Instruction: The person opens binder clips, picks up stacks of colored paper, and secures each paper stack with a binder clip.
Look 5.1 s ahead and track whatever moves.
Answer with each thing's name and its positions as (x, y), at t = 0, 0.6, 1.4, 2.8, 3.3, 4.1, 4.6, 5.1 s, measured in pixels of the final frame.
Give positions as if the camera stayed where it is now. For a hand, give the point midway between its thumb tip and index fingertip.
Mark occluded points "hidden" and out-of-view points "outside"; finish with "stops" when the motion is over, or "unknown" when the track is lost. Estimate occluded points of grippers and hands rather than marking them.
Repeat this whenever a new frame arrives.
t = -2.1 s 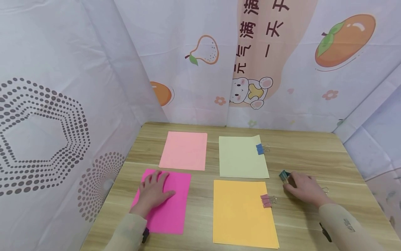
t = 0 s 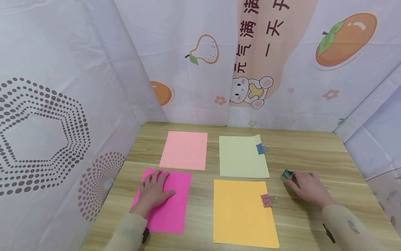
teal binder clip: (287, 175) (286, 173) (282, 172) (279, 172) stops

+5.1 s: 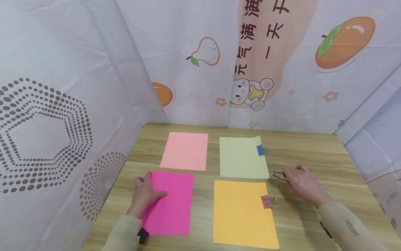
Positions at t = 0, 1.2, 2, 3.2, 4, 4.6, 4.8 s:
magenta paper stack: (167, 202) (166, 203) (169, 197) (185, 182) (193, 177) (194, 174) (197, 173)
teal binder clip: (278, 174) (278, 175) (277, 175) (270, 175) (256, 174) (246, 172) (243, 172)
left hand: (154, 184) (143, 185) (150, 181) (159, 169) (168, 167) (168, 164) (171, 163)
right hand: (285, 182) (285, 181) (284, 181) (276, 180) (262, 181) (252, 180) (249, 179)

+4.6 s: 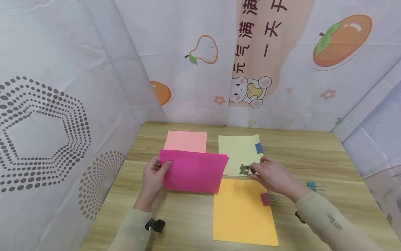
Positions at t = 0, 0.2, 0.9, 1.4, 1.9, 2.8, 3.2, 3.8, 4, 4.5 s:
magenta paper stack: (193, 172) (196, 171) (202, 170) (204, 170) (207, 172) (209, 173) (208, 175) (207, 178) (207, 180) (205, 184)
teal binder clip: (245, 169) (242, 170) (240, 169) (240, 168) (237, 170) (238, 171) (238, 170) (237, 169) stops
left hand: (167, 162) (169, 162) (175, 162) (177, 163) (181, 163) (183, 163) (183, 166) (182, 167) stops
right hand: (250, 177) (247, 177) (246, 177) (246, 177) (243, 177) (244, 180) (244, 180) (241, 179) stops

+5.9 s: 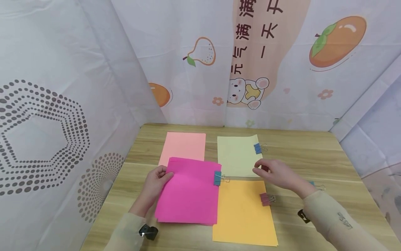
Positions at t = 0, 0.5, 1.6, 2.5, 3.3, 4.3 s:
magenta paper stack: (190, 191) (187, 193) (185, 194) (181, 198) stops
teal binder clip: (218, 178) (215, 180) (210, 180) (206, 181) stops
left hand: (170, 175) (167, 176) (165, 177) (161, 183) (157, 187) (153, 183)
right hand: (253, 172) (259, 173) (265, 172) (268, 171) (273, 171) (276, 171)

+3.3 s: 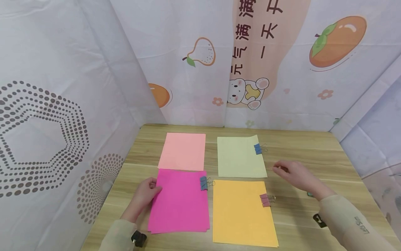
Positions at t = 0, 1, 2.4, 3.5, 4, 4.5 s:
left hand: (157, 188) (153, 184) (180, 167) (184, 171) stops
right hand: (273, 171) (276, 171) (282, 170) (303, 171) (312, 175) (315, 182)

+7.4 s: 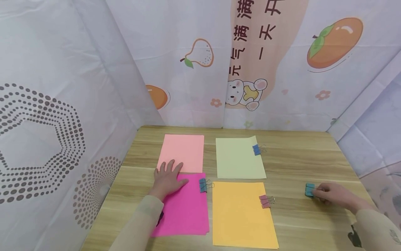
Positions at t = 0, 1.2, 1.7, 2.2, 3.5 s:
teal binder clip: (310, 190) (306, 189) (303, 188) (300, 187) (293, 182)
right hand: (317, 195) (313, 194) (310, 192) (307, 190) (300, 184)

